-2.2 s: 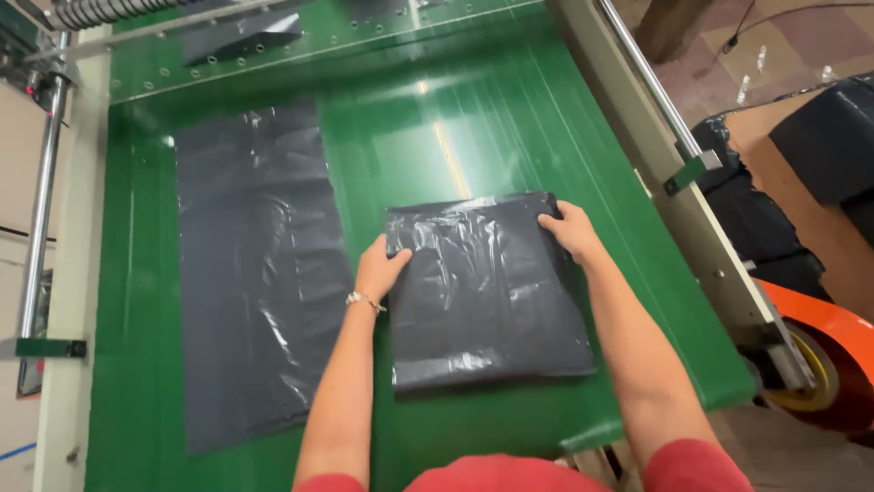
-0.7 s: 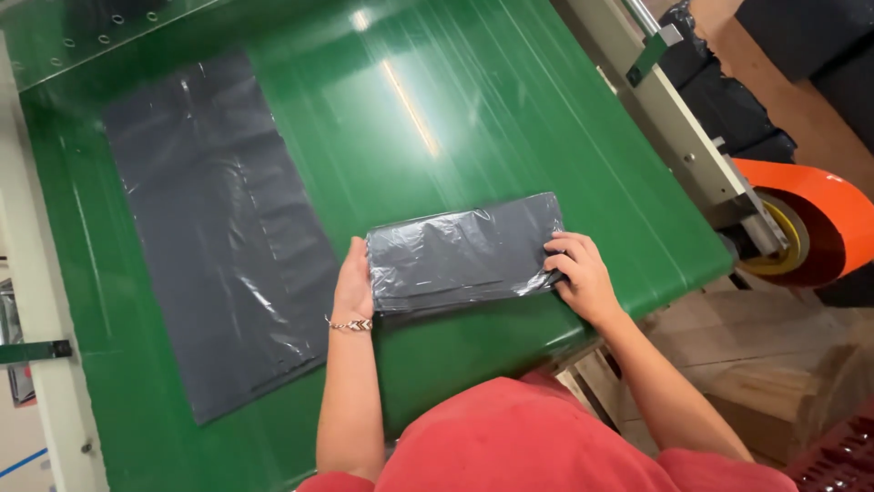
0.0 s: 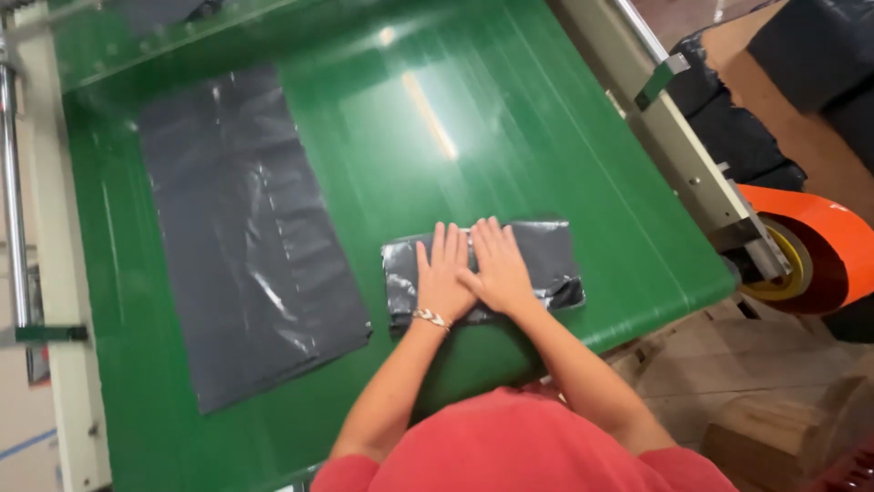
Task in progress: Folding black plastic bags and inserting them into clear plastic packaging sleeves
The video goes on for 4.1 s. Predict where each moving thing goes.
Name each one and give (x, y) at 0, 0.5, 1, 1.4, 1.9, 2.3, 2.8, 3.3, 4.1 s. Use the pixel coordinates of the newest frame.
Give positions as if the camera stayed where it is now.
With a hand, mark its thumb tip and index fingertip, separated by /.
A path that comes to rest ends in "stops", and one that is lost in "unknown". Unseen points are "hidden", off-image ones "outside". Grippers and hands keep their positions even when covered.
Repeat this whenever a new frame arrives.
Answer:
black plastic bag: (481, 272) (484, 272) (517, 277) stops
black plastic bag: (249, 235) (249, 235) (249, 235) (249, 235) (239, 241) (235, 246) (295, 323) (338, 252) (331, 255)
left hand: (483, 279)/(465, 240) (431, 328)/(424, 328) (455, 254)/(472, 271) (453, 296)/(433, 281) (345, 348)/(314, 327) (297, 356)/(284, 341) (230, 462)/(225, 451) (239, 244)/(232, 245) (255, 242)/(299, 234)
right hand: (457, 272)/(475, 231) (467, 322)/(460, 279) (544, 308)/(539, 299) (539, 313)/(545, 304) (345, 309)/(331, 285) (309, 332)/(304, 333) (403, 388)/(404, 376) (346, 180)/(357, 169) (328, 186)/(321, 175)

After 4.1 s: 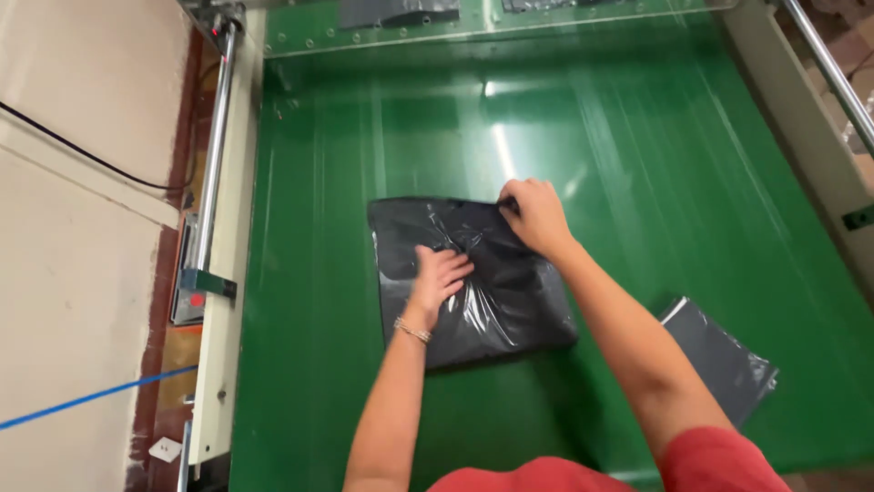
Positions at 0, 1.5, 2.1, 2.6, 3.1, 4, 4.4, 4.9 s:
black plastic bag: (721, 359) (721, 359) (721, 359) (721, 359) (703, 384) hidden hidden hidden
black plastic bag: (471, 280) (475, 318) (490, 366) (521, 383) (687, 365) (538, 392) (531, 375) (531, 373)
left hand: (423, 251)/(458, 253) (437, 393)/(426, 391) (455, 379)/(442, 394) (518, 391)/(503, 382) (685, 346)/(651, 336) outside outside outside
right hand: (507, 215)/(506, 203) (456, 403)/(445, 362) (532, 378)/(523, 381) (589, 422)/(601, 375) (739, 374)/(761, 338) (543, 397)/(539, 376) (525, 381)/(526, 363) (528, 377)/(526, 363)

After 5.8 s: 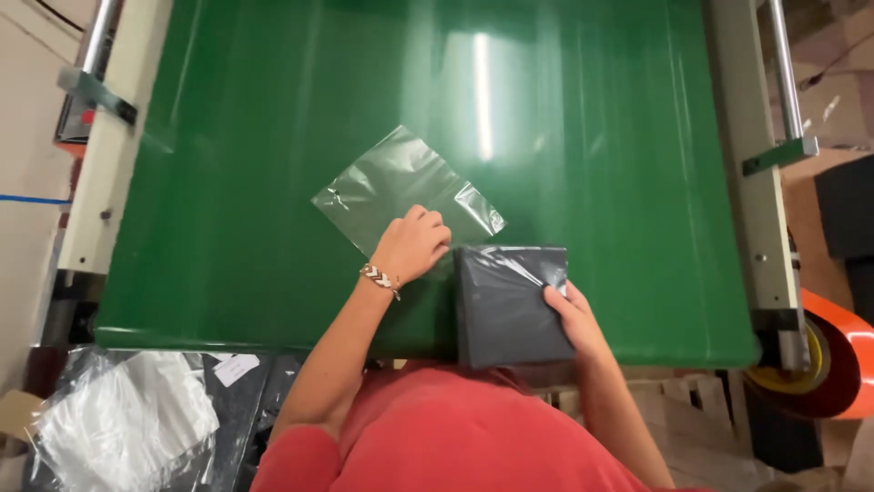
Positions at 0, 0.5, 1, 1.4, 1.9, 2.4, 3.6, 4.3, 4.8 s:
black plastic bag: (513, 306) (466, 299) (456, 304) (461, 269) (441, 245) (344, 239) (289, 248) stops
clear plastic sleeve: (406, 195) (407, 203) (402, 209) (403, 202) (389, 209) (303, 235) (281, 261) stops
left hand: (444, 248)/(438, 245) (484, 248)/(464, 217) (480, 226)/(479, 226) (421, 248)/(416, 243) (400, 269)/(396, 261) (357, 293)/(350, 288) (221, 381)/(212, 373) (201, 396)/(207, 390) (190, 407)/(195, 404)
right hand: (547, 290)/(543, 280) (499, 283)/(509, 255) (467, 270)/(469, 242) (481, 237)/(477, 224) (462, 251)/(463, 241) (382, 245)/(377, 243) (374, 262)/(373, 248) (284, 320)/(270, 309) (193, 413)/(173, 399)

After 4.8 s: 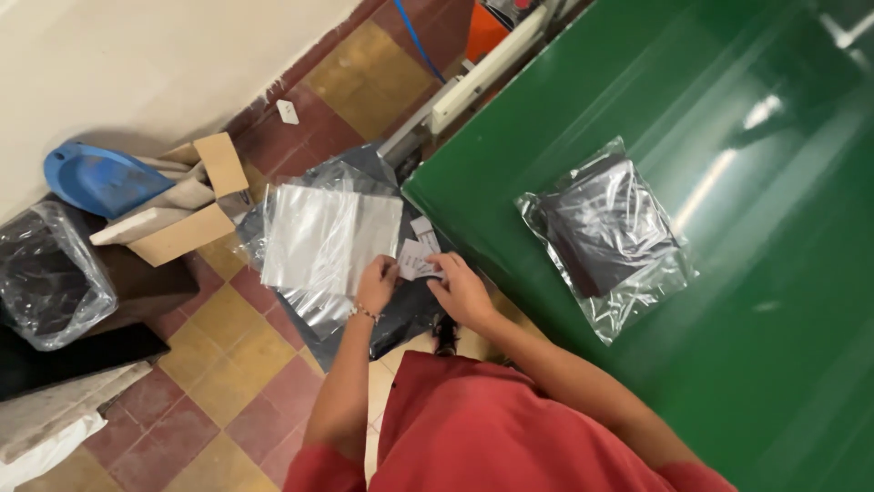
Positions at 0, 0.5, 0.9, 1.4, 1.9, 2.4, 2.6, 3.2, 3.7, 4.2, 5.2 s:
black plastic bag: (606, 225) (606, 225) (606, 225) (606, 225) (606, 225) (606, 225) (607, 223) (632, 224) (638, 223) (661, 269) outside
clear plastic sleeve: (608, 238) (608, 238) (608, 238) (608, 238) (608, 238) (621, 233) (602, 229) (625, 228) (632, 243) (655, 271) outside
white paper label: (414, 262) (405, 262) (406, 264) (413, 263) (409, 269) (706, 338) (702, 344) (624, 244) (638, 244) (656, 243) outside
left hand: (397, 267)/(398, 266) (392, 276)/(393, 275) (396, 275)/(395, 273) (408, 275)/(403, 273) (414, 275)/(408, 268) (648, 323)/(645, 301) (630, 308)/(627, 285) (662, 309)/(649, 304) (690, 254)/(698, 232) (731, 263)/(718, 253) outside
right hand: (431, 284)/(427, 262) (407, 268)/(412, 250) (409, 267)/(413, 251) (416, 260)/(420, 249) (416, 275)/(416, 266) (705, 351)/(713, 351) (709, 362)/(719, 358) (633, 258)/(636, 253) (684, 316)/(641, 296) (666, 351)/(682, 348) outside

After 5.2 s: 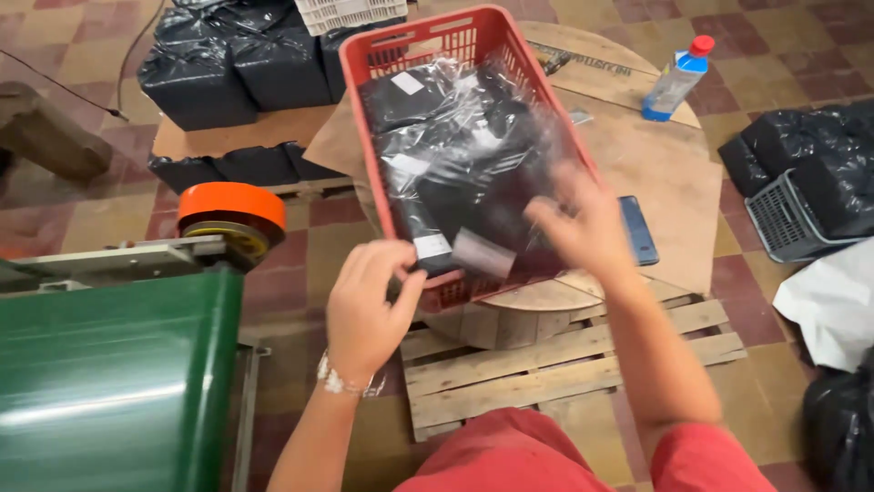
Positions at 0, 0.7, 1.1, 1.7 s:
black plastic bag: (508, 212) (536, 195) (548, 197) (531, 203)
clear plastic sleeve: (508, 205) (533, 194) (546, 196) (530, 200)
white paper label: (483, 254) (535, 212) (521, 218) (527, 216)
left hand: (421, 270)/(414, 261) (528, 221)/(515, 187) (523, 227)/(510, 193) (486, 271)/(472, 232)
right hand: (526, 219)/(538, 196) (566, 176)/(571, 154) (541, 193)/(535, 174) (538, 216)/(541, 180)

